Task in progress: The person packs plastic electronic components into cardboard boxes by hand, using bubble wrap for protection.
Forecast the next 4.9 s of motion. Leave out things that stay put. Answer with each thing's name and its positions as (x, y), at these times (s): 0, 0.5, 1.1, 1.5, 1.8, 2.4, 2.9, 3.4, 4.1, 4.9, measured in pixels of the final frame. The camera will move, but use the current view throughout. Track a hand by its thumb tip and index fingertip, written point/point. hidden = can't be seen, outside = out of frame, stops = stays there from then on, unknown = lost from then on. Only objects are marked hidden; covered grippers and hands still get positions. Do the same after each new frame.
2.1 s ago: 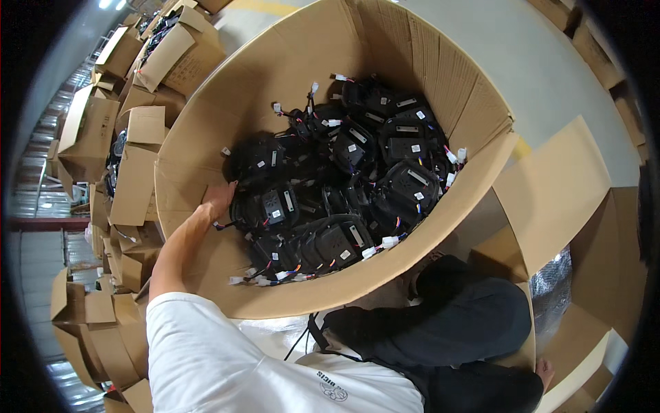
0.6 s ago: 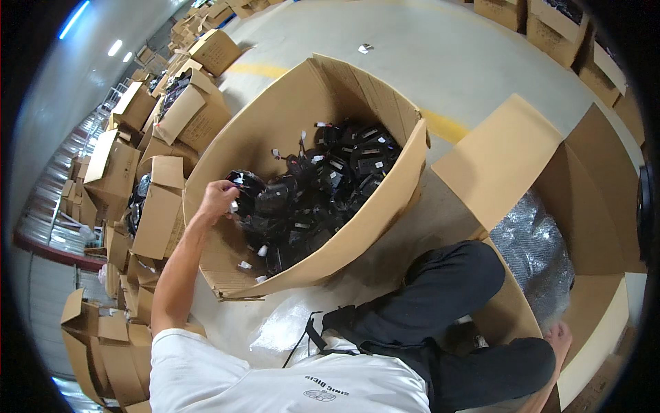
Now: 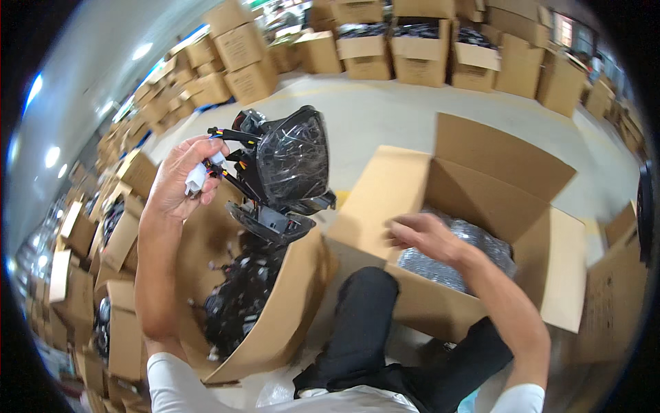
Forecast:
black plastic wired component: (292, 155) (459, 232) (497, 217) (431, 220) stops
black plastic wired component: hidden hidden hidden hidden hidden (443, 217) (493, 211) (457, 233) (461, 219) (461, 219)
black plastic wired component: hidden hidden hidden hidden hidden hidden hidden hidden (442, 224) (486, 240)
left hand: (215, 141)/(222, 154) (427, 182)/(427, 189) (440, 245)/(436, 251) (437, 252)/(432, 260) (433, 237)/(429, 244) (446, 260)/(438, 264) (446, 263)/(441, 267) (444, 263)/(440, 271) (450, 245)/(453, 242) (450, 245)/(448, 249)
right hand: (400, 221)/(390, 228) (465, 204)/(438, 203) (503, 207)/(498, 210) (440, 218)/(438, 218) (438, 225)/(448, 228) (455, 219)/(431, 224) (509, 190)/(488, 186) (465, 224)/(465, 226) (460, 230)/(438, 244) (492, 241)/(496, 243)

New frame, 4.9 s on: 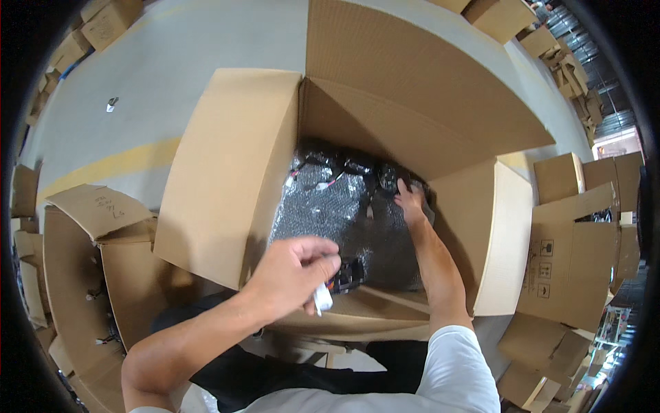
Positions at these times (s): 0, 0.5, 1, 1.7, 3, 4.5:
black plastic wired component: hidden hidden (312, 253) (347, 256) (420, 191) (420, 191)
black plastic wired component: hidden hidden hidden (328, 280) (329, 256) (342, 212)
left hand: (337, 262)/(336, 255) (311, 207)/(329, 208) (361, 292)/(363, 287) (365, 331)/(359, 321) (354, 314)/(357, 305) (389, 324)/(388, 310)
right hand: (402, 180)/(406, 181) (356, 240)/(323, 230) (345, 237)/(325, 256) (378, 250)/(359, 226) (374, 200)/(358, 223) (334, 207)/(341, 210)

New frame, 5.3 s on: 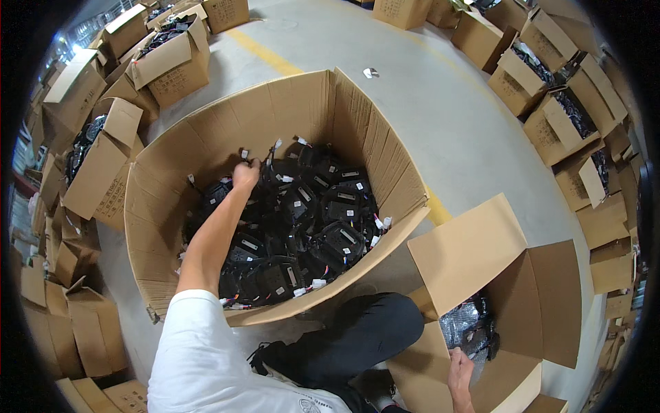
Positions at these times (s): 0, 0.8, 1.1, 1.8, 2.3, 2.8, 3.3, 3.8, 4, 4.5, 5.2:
black plastic wired component: (270, 176) (269, 172) (264, 153) (516, 315) (468, 324) (459, 327) stops
black plastic wired component: hidden hidden (249, 144) (515, 275) (483, 297) (488, 301) (502, 333) (455, 343) hidden hidden hidden
left hand: (262, 158)/(251, 162) (255, 168)/(242, 166) (236, 133)/(230, 136) (530, 260)/(516, 264) (507, 249)/(490, 262) (506, 254)/(493, 269) (517, 284)/(486, 281) (516, 288)/(496, 298) (530, 300)/(514, 298) (319, 215)/(300, 222) (241, 283)/(232, 265)
right hand: (456, 349)/(447, 354) (458, 354)/(448, 359) (456, 352)/(449, 358) (524, 347)/(554, 334) (484, 326)/(477, 321) (471, 325)/(487, 320) (517, 336)/(508, 330) (461, 345)/(465, 340) (468, 356)/(478, 350) (448, 364)/(448, 356) (439, 365)/(442, 357)

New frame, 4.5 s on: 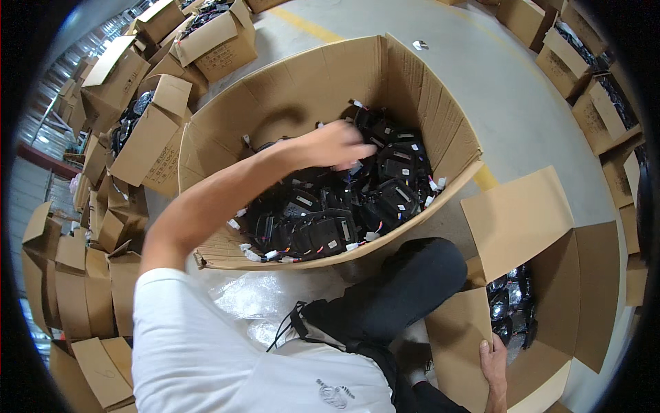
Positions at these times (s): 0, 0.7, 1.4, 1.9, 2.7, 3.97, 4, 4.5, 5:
black plastic wired component: hidden hidden (284, 177) (482, 130) (620, 278) (570, 285) (568, 286) (592, 308) (479, 308)
black plastic wired component: hidden hidden hidden hidden hidden (551, 305) (551, 307) (542, 313) (571, 244)
left hand: (374, 164)/(354, 173) (290, 237)/(282, 221) (258, 188)/(258, 184) (451, 145)/(455, 140) (603, 308)/(620, 261) (575, 267)/(565, 274) (574, 270)/(563, 283) (559, 277)/(549, 284) (579, 225)/(569, 219)
right hand: (485, 339)/(486, 332) (477, 339)/(481, 331) (475, 341)/(482, 331) (531, 318)/(543, 299) unknown

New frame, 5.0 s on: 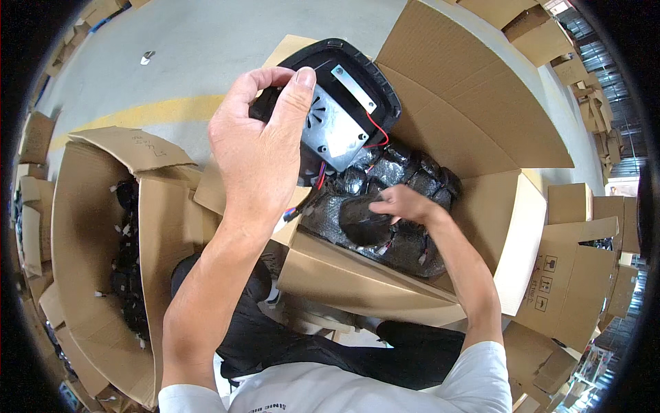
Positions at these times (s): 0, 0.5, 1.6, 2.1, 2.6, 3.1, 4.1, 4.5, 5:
black plastic wired component: (365, 220) (326, 216) (337, 224) stops
black plastic wired component: (332, 108) (349, 121) (375, 241) hidden hidden hidden hidden hidden (375, 236)
black plastic wired component: hidden hidden hidden hidden hidden hidden (227, 315) hidden (431, 262)
black plastic wired component: hidden hidden hidden hidden hidden hidden (127, 58) (437, 37) (355, 84)
left hand: (310, 73)/(295, 83) (309, 85)/(307, 99) (348, 116)/(348, 122) (340, 133)/(340, 143) (141, 316)/(132, 302) (148, 310)/(143, 293) (74, 189)/(97, 115) (376, 87)/(392, 72) (287, 82)/(312, 70)
right hand: (371, 204)/(378, 209) (327, 221)/(348, 213) (372, 227)/(374, 228) (388, 217)/(393, 213) (385, 236)/(384, 247) (386, 238)/(388, 248) (320, 254)/(325, 203) (528, 282)/(525, 235) (444, 241)/(452, 225)

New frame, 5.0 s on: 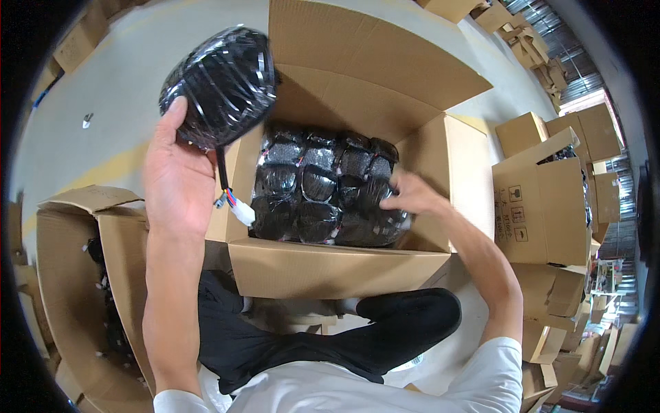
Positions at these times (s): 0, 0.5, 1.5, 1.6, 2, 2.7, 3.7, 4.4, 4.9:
black plastic wired component: (369, 222) (350, 229) (340, 200) (340, 200) (340, 200) (340, 200) hidden hidden hidden
black plastic wired component: (220, 87) (243, 96) (389, 226) (401, 228) (389, 230) (379, 226) hidden hidden hidden
left hand: (169, 104)/(189, 89) (194, 101)/(218, 89) (357, 215)/(343, 192) (356, 213)/(344, 189) (355, 214)/(347, 187) (330, 210)/(319, 180) (228, 353)/(217, 351) (225, 356)/(223, 355) outside/(113, 411)
right hand: (384, 202)/(389, 185) (359, 230)/(363, 226) (387, 204)/(386, 203) (392, 215)/(398, 209) (383, 216)/(387, 215) (371, 233)/(384, 202) (395, 226)/(392, 224) (404, 212)/(403, 211) (304, 298)/(283, 256)

